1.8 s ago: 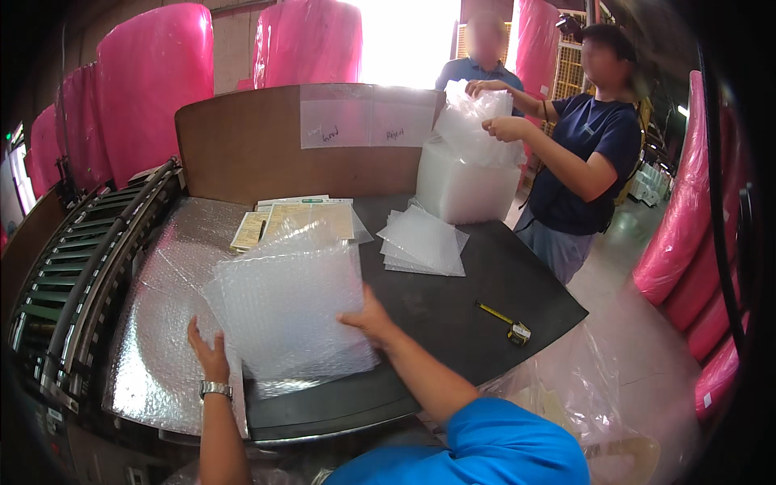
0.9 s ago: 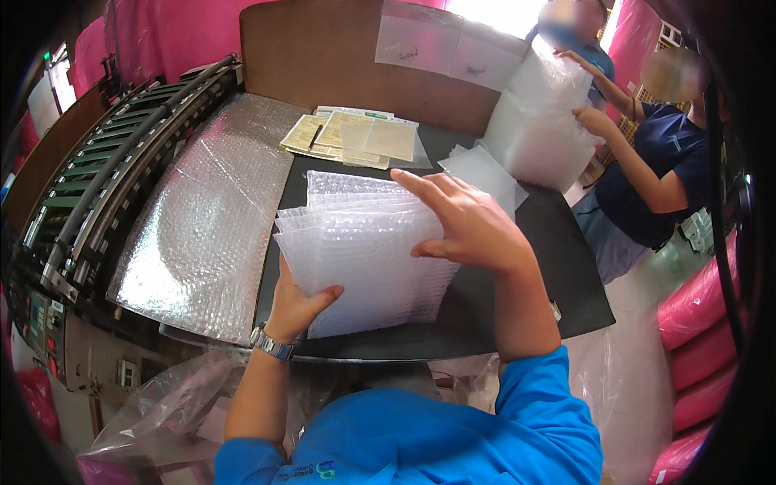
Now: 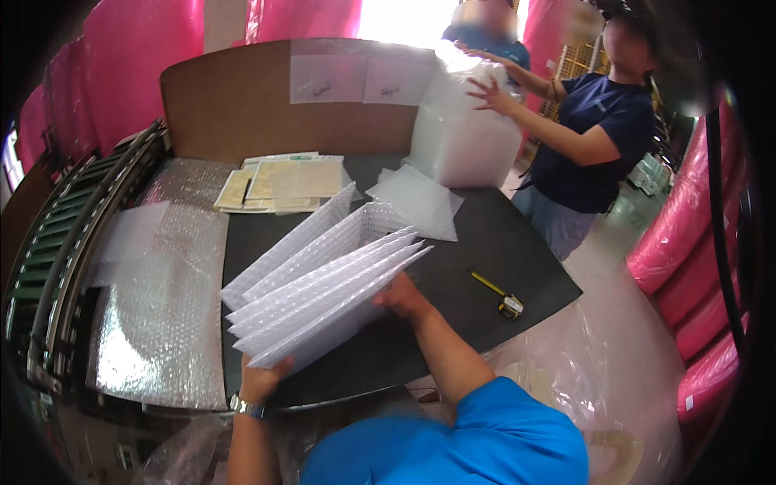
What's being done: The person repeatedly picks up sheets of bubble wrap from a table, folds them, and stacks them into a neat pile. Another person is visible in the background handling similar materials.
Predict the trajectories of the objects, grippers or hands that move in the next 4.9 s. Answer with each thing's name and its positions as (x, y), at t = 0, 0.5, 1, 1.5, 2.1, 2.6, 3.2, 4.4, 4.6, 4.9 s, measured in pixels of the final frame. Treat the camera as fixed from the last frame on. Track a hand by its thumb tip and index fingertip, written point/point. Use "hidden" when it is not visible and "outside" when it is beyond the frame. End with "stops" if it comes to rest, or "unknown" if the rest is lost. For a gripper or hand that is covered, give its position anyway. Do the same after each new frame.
stack of bubble wrap sheets: (325, 289) (314, 308) (314, 302) (245, 287) (246, 317) (250, 327) (229, 323) (131, 299) (118, 309) (108, 308)
left hand: (293, 363)/(274, 333) (288, 377)/(270, 339) (287, 360)/(267, 335) (238, 355)/(204, 340) (230, 372)/(195, 358) (227, 377)/(195, 363) (216, 375)/(185, 361) (166, 366)/(129, 365) (156, 367)/(125, 371) (149, 371)/(118, 378)
right hand: (378, 300)/(372, 252) (376, 311)/(363, 267) (363, 297)/(361, 273) (375, 250)/(371, 233) (291, 256)/(282, 242) (285, 285)/(287, 277) (286, 263)/(281, 253) (285, 268)/(290, 271) (270, 324)/(265, 313) (271, 361)/(268, 355)

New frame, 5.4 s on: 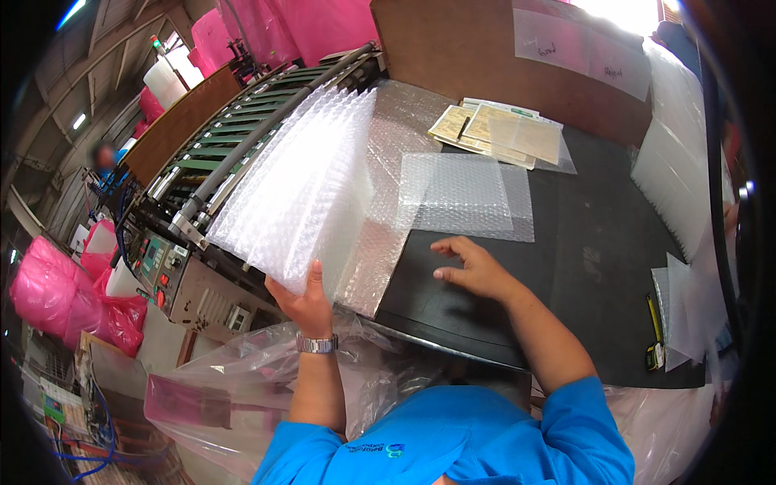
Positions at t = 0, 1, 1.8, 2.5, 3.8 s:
stack of bubble wrap sheets: (297, 194) (400, 227) (536, 212) (616, 206) (616, 206)
single bubble wrap sheet: hidden hidden (345, 264) (329, 414) hidden
left hand: (317, 261)/(276, 257) (330, 280)/(339, 260) (277, 295)/(271, 280) (332, 432)/(340, 433) (359, 262)/(349, 240)
right hand: (437, 276)/(436, 249) (461, 254)/(461, 213) (586, 256)/(584, 241) (555, 213)/(565, 205) (487, 219)/(504, 199)

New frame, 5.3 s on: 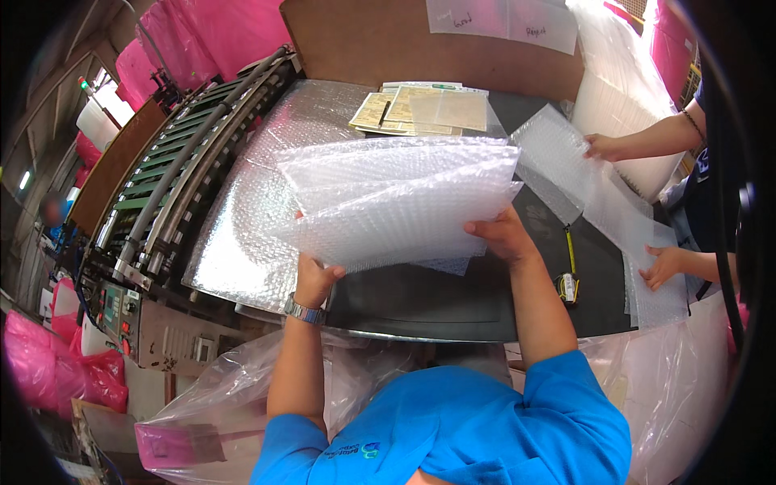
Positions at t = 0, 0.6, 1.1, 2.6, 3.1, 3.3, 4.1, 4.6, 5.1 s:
stack of bubble wrap sheets: (398, 204) (400, 236) (365, 205) (336, 225) (327, 221) (347, 233) (266, 200) (259, 206) (345, 222)
left hand: (347, 267)/(316, 224) (362, 277)/(310, 237) (336, 278)/(308, 252) (309, 264)/(279, 249) (327, 289)/(307, 264) (327, 300)/(310, 275) (284, 270)/(256, 263) (278, 275)/(246, 268) (334, 300)/(307, 268)
right hand: (469, 232)/(463, 190) (468, 242)/(467, 196) (447, 221)/(487, 127) (335, 299)/(329, 264) (404, 248)/(397, 199) (426, 238)/(416, 194) (413, 234)/(416, 209) (410, 239)/(412, 215) (422, 231)/(416, 211)

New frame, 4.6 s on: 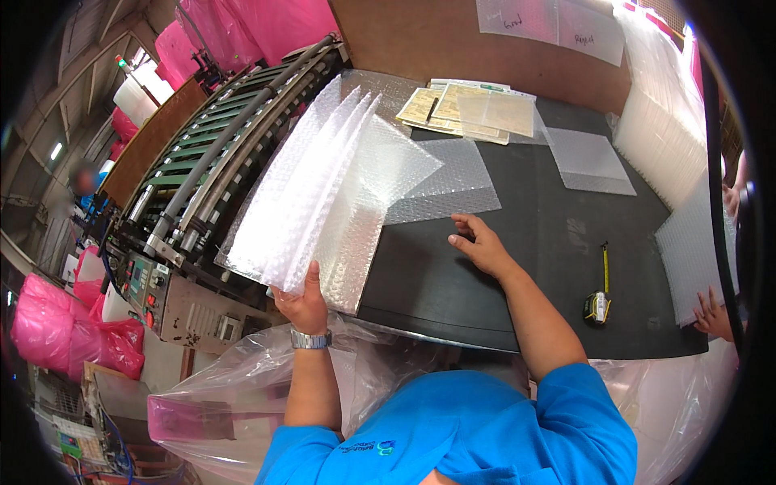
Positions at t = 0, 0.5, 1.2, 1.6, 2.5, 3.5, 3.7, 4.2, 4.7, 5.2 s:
stack of bubble wrap sheets: (303, 194) (391, 218) (377, 242) (379, 239) (578, 123) (587, 182) stops
stack of bubble wrap sheets: hidden hidden hidden hidden (434, 179) (434, 179) (434, 179) (412, 191) (410, 192) (413, 198)
left hand: (316, 264)/(284, 254) (372, 295)/(346, 261) (263, 239)/(275, 231) (250, 252)/(265, 243) (271, 291)/(287, 297) (326, 299)/(331, 303) (331, 303)/(335, 312) (346, 304)/(345, 307) (371, 256)/(359, 238) (375, 260)/(363, 244)
right hand: (451, 240)/(454, 216) (465, 234)/(460, 213) (464, 242)/(460, 224) (467, 239)/(462, 221) (587, 182)/(590, 182) (511, 179)/(524, 171) (479, 174)/(503, 152) (461, 187)/(476, 157) (466, 186)/(474, 164) (466, 188)/(470, 171)

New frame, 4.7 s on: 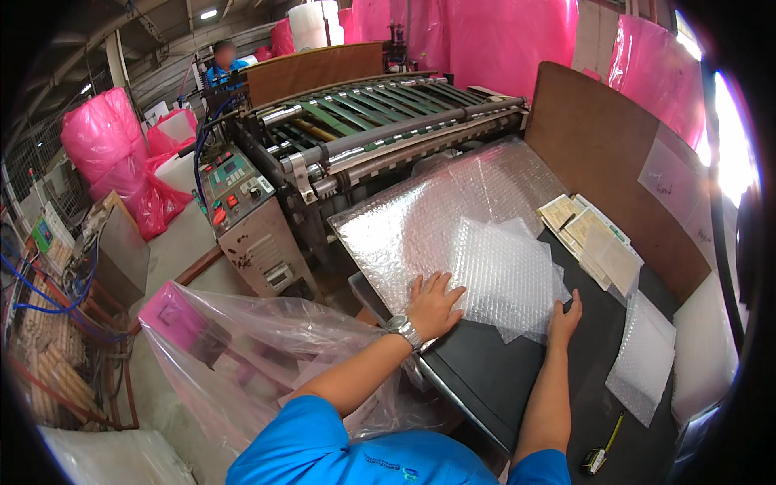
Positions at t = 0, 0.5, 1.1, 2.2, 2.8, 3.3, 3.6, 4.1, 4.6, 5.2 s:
stack of bubble wrap sheets: (507, 276) (506, 283) (504, 274) (484, 303) (510, 285) (526, 311) (521, 295) (514, 299) (515, 308) (516, 318)
left hand: (462, 312)/(462, 291) (459, 316)/(459, 297) (459, 315)/(459, 296) (452, 298)/(442, 264) (466, 312)/(456, 268) (481, 324)/(469, 280) (476, 313)/(464, 268) (479, 323)/(467, 286) (501, 328)/(497, 267) (478, 334)/(475, 298)
right hand: (556, 303)/(573, 290) (555, 305)/(567, 293) (554, 302)/(568, 291) (527, 316)/(546, 283) (568, 341)/(590, 303) (562, 363)/(579, 333) (559, 361)/(582, 330) (550, 361)/(569, 334) (583, 356)/(610, 313) (564, 352)/(579, 331)

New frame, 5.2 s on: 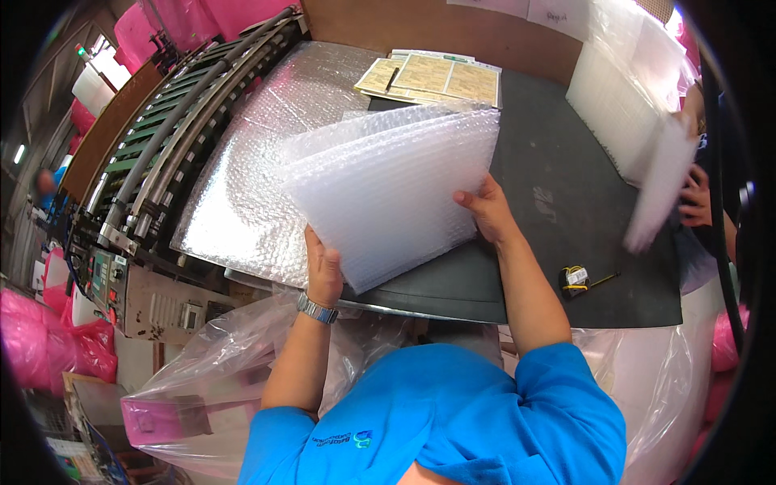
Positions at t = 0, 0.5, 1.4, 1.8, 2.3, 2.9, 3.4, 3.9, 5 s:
stack of bubble wrap sheets: (390, 194) (375, 187) (399, 212) (387, 188) (404, 192) (286, 162) (267, 171) (259, 168) (354, 201)
left hand: (341, 241)/(322, 210) (287, 209)/(291, 209) (417, 296)/(423, 299) (340, 245)/(304, 206) (366, 240)/(341, 205) (282, 229)/(252, 221) (267, 239)/(236, 232) (234, 219)/(258, 201) (300, 242)/(319, 229)
right hand: (454, 195)/(458, 165) (455, 192)/(454, 175) (449, 200)/(449, 187) (474, 193)/(476, 160) (471, 192)/(477, 154) (428, 226)/(432, 193) (428, 240)/(424, 211) (428, 240)/(425, 212) (397, 235)/(395, 200)

